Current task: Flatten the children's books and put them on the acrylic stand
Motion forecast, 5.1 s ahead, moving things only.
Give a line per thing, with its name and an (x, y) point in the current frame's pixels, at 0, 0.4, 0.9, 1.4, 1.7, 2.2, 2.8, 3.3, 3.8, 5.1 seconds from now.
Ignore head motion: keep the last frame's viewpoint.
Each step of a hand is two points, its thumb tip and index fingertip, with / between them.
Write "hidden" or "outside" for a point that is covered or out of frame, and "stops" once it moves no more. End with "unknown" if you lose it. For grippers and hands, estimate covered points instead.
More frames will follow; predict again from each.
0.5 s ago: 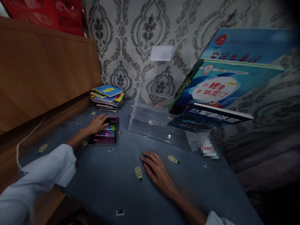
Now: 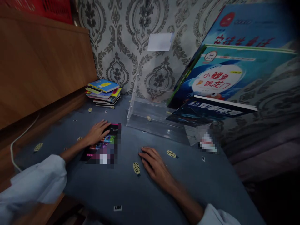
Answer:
magenta and black children's book: (103, 144) (128, 170) (130, 170) (126, 168) (128, 169) (153, 162) (155, 162) stops
left hand: (109, 130)/(110, 123) (121, 141)/(125, 132) (80, 113)/(80, 111) (107, 180)/(119, 149) (110, 199)/(127, 161) (140, 178)/(149, 155) (147, 143)/(152, 140) (148, 143)/(151, 140) (147, 143)/(151, 140) (169, 154)/(175, 149)
right hand: (143, 159)/(137, 154) (148, 155)/(144, 146) (147, 156)/(144, 147) (148, 155)/(144, 146) (149, 156)/(144, 148) (166, 153)/(161, 145) (152, 150)/(148, 141) (164, 151)/(161, 141) (168, 150)/(164, 141) (178, 153)/(171, 143)

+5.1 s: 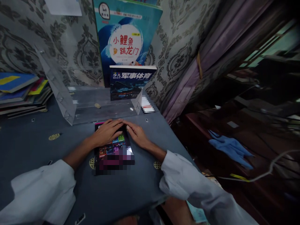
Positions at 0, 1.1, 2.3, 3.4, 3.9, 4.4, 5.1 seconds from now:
magenta and black children's book: (113, 146) (112, 145) (111, 142) (111, 140) stops
left hand: (121, 132)/(125, 124) (122, 135)/(127, 128) (123, 137)/(127, 129) (127, 162)/(131, 142) (128, 163)/(132, 143) (127, 161)/(132, 151) (121, 168)/(130, 159)
right hand: (127, 127)/(120, 121) (127, 141)/(120, 132) (126, 159)/(122, 138) (131, 162)/(127, 152) (130, 159)/(128, 151) (130, 162)/(131, 152) (132, 163)/(128, 157)

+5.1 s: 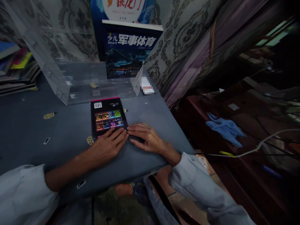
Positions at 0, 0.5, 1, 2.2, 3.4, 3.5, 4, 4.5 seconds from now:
left hand: (119, 144)/(128, 137) (95, 152)/(107, 144) (89, 156)/(100, 146) (88, 157)/(97, 143) (90, 135)/(97, 124) (91, 128)/(97, 117) (97, 111)/(100, 105) (97, 110)/(99, 104)
right hand: (130, 140)/(126, 135) (130, 139)/(125, 135) (117, 156)/(108, 146) (96, 113)/(90, 108) (123, 117)/(118, 108) (123, 119)/(119, 110) (123, 121)/(119, 111) (121, 119)/(118, 109)

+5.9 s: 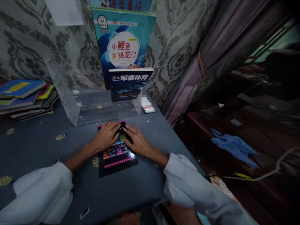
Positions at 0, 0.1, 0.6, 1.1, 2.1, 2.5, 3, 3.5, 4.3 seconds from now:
magenta and black children's book: (115, 147) (116, 146) (116, 147) (116, 148) (114, 146) (114, 146) (114, 146) (114, 148) (118, 184)
left hand: (119, 132)/(122, 126) (120, 131)/(123, 125) (123, 130)/(127, 124) (123, 131)/(127, 127) (126, 147)/(132, 142) (128, 157)/(134, 149) (128, 172)/(135, 162) (123, 181)/(127, 157) (100, 213)/(119, 203)
right hand: (123, 140)/(121, 129) (123, 139)/(121, 129) (124, 138)/(122, 130) (126, 139)/(122, 132) (132, 157)/(125, 147) (135, 168)/(127, 157) (139, 175)/(130, 169) (139, 173)/(129, 167) (148, 213)/(133, 204)

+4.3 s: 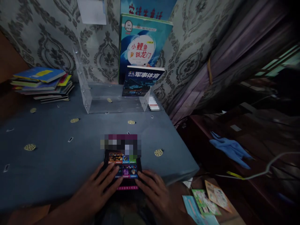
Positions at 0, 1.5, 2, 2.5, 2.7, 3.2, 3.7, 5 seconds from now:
magenta and black children's book: (122, 164) (124, 135) stops
left hand: (105, 185)/(122, 178) (112, 129)/(113, 121) (114, 128)/(116, 119) (120, 127)/(124, 118) (125, 126)/(129, 118) (131, 124)/(137, 117) (132, 124)/(137, 119) (134, 136)/(139, 130)
right hand: (146, 189)/(135, 179) (131, 134)/(129, 127) (130, 132)/(128, 123) (130, 131)/(128, 122) (131, 130)/(129, 121) (132, 128)/(130, 120) (133, 128)/(130, 123) (137, 142)/(133, 134)

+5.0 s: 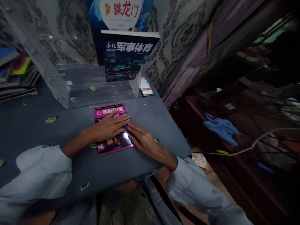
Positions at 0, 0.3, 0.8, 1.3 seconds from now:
left hand: (126, 130)/(131, 122) (127, 137)/(134, 127) (130, 149)/(137, 136) (133, 161)/(138, 143)
right hand: (130, 136)/(124, 128) (132, 142)/(126, 134) (135, 153)/(128, 143) (140, 161)/(131, 153)

